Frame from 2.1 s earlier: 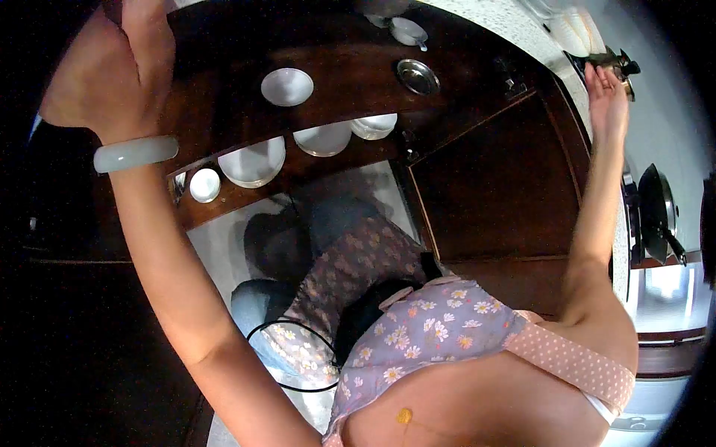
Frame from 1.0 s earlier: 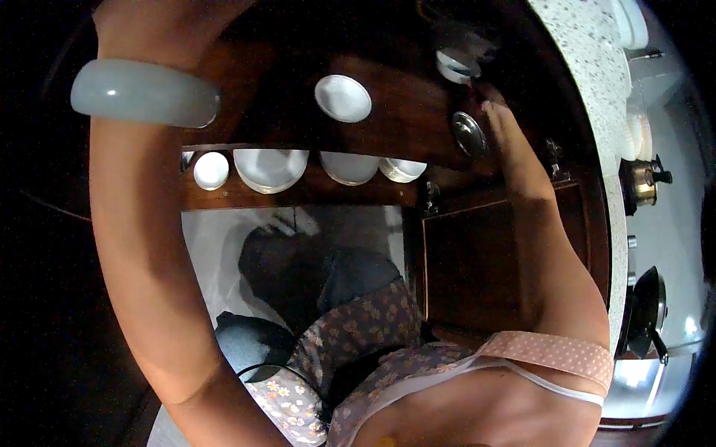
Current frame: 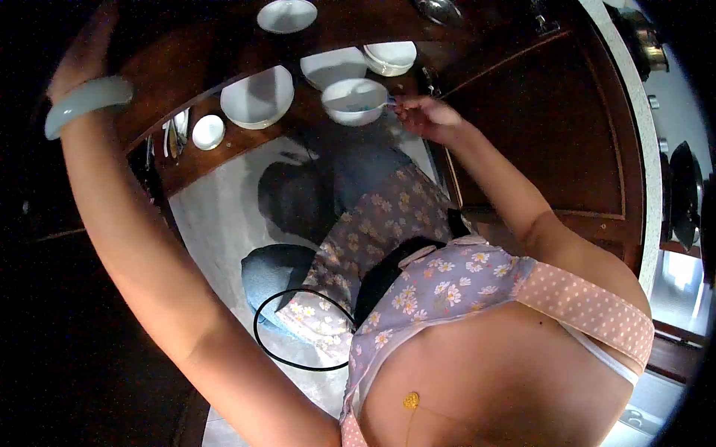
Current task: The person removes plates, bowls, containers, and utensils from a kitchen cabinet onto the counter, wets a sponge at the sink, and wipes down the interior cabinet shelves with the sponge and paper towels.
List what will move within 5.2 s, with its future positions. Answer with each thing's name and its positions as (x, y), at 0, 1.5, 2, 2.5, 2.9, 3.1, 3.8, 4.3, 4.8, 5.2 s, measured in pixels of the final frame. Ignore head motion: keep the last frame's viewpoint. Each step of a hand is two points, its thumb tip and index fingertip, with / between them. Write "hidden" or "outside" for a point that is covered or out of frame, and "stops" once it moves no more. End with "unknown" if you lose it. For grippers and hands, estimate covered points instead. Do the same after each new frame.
white enamel saucepan with blue floral pattern: (355, 102) (226, 133) hidden hidden hidden (239, 53) (228, 64) hidden hidden hidden
right hand: (401, 97)/(393, 99) (269, 119)/(265, 121) (240, 74)/(235, 78) (236, 72)/(232, 78) unknown

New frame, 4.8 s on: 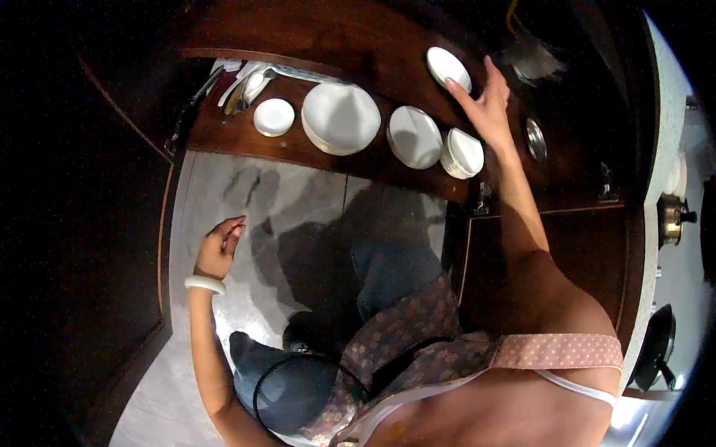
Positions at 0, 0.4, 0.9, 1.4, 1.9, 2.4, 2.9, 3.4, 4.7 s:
small white bowl: (449, 70) (437, 67) (431, 71) (462, 72) (462, 72) (462, 72) (449, 68) (312, 122) hidden
small stainless steel plate: (536, 140) (536, 140) (536, 140) (541, 141) (569, 162) (527, 123) (511, 115) stops
left hand: (238, 231)/(242, 218) (244, 236)/(246, 226) (249, 227)/(248, 210) (340, 275)/(335, 243) (336, 262)/(334, 238) (328, 258)/(328, 235) (340, 217)/(341, 191) (302, 221)/(298, 203) (328, 252)/(324, 229)
right hand: (446, 85)/(489, 60) (429, 81)/(462, 57) (425, 75)/(458, 53) (546, 149)/(553, 150) (580, 171)/(580, 172) (543, 151)/(546, 152) (442, 85)/(464, 56) (305, 163)/(332, 88) (554, 135)/(557, 153)

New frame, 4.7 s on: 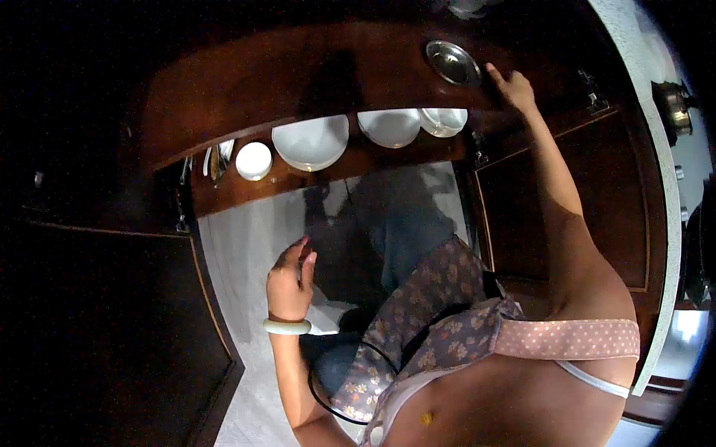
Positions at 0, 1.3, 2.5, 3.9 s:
small stainless steel plate: (453, 64) (645, 233) hidden hidden
left hand: (311, 256)/(304, 241) (336, 257)/(332, 249) unknown

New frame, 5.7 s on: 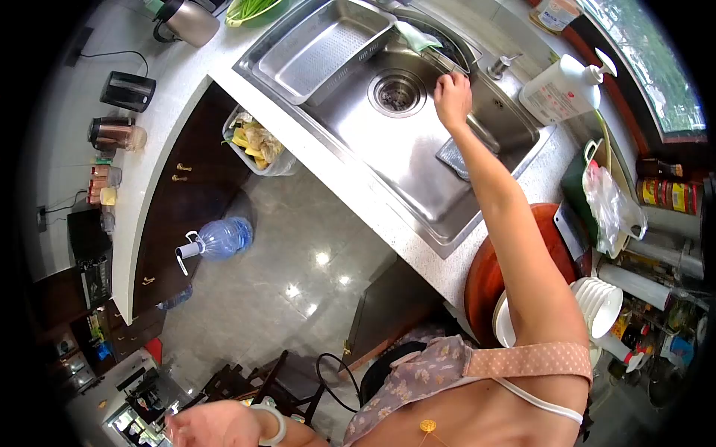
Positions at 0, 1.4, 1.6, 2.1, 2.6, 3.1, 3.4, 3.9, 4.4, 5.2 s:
green sponge cloth: (416, 37) (421, 64) (434, 71) (430, 62) (426, 108) (401, 333) (469, 374) (512, 329) (479, 243) (483, 219)
left hand: outside (286, 343)/(257, 320) (283, 367)/(255, 343) (290, 392)/(265, 368) (305, 376)/(284, 358) (370, 381)/(365, 365) (404, 390)/(400, 377) (414, 335)/(400, 326) (411, 329)/(395, 329) (407, 338)/(392, 333)
right hand: (438, 86)/(441, 81) (448, 50)/(417, 49) (426, 55)/(421, 51) (416, 57)/(424, 73) (410, 102)/(432, 107) (425, 360)/(408, 344) (473, 377)/(470, 369) (515, 336)/(518, 332) (462, 259)/(479, 248) (474, 241)/(479, 229)

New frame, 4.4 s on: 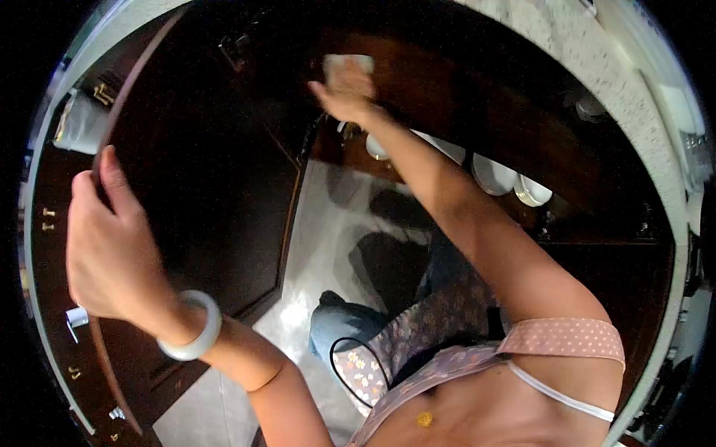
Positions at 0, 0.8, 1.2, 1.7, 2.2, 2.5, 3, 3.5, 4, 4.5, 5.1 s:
green sponge cloth: (348, 70) (331, 41) (485, 54) (460, 35) (343, 13) (308, 66) (540, 120) (537, 110) (463, 46) (490, 32) (500, 39)
left hand: (109, 153)/(96, 193) (91, 180)/(79, 197) (89, 185)/(78, 184) (112, 197)/(94, 193) (114, 229)/(89, 223) (98, 223)/(74, 214) (93, 189)/(70, 178) (124, 227)/(104, 214) (439, 106)/(435, 87) (448, 96)/(443, 71) (452, 104)/(450, 79)
right hand: (316, 84)/(342, 62) (322, 53)/(328, 47) (459, 48)/(465, 43) (425, 35)/(426, 24) (328, 23)/(333, 9) (288, 88)/(295, 62) (519, 110)/(522, 110) (520, 105)/(522, 100) (470, 59)/(461, 49) (500, 44)/(496, 36) (522, 69)/(519, 56)

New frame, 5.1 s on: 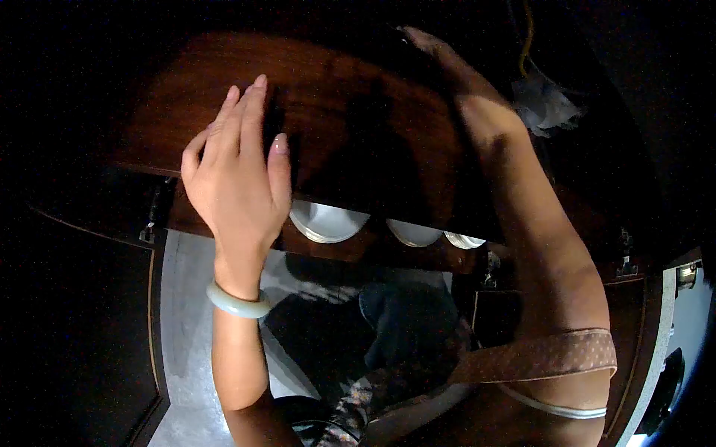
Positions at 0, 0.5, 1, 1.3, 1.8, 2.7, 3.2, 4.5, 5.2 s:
green sponge cloth: (412, 35) (479, 82) (533, 136) (484, 91) (539, 112) (557, 136) (515, 148) (324, 17) (216, 50)
scrap of white plastic wrap: hidden hidden hidden hidden (565, 130) (594, 151) (365, 383) stops
left hand: (273, 136)/(261, 81) (273, 140)/(277, 88) (281, 127)/(284, 75) (275, 121)/(276, 63) (234, 132)/(240, 77) (227, 136)/(236, 81) (258, 170)/(256, 103) (244, 151)/(227, 134) (208, 151)/(186, 94)
right hand: (444, 74)/(440, 59) (495, 93)/(494, 82) (540, 146)/(532, 131) (497, 105)/(480, 90) (527, 108)/(526, 96) (547, 134)/(546, 128) (517, 160)/(505, 134) (293, 18)/(296, 9) (239, 37)/(242, 34)

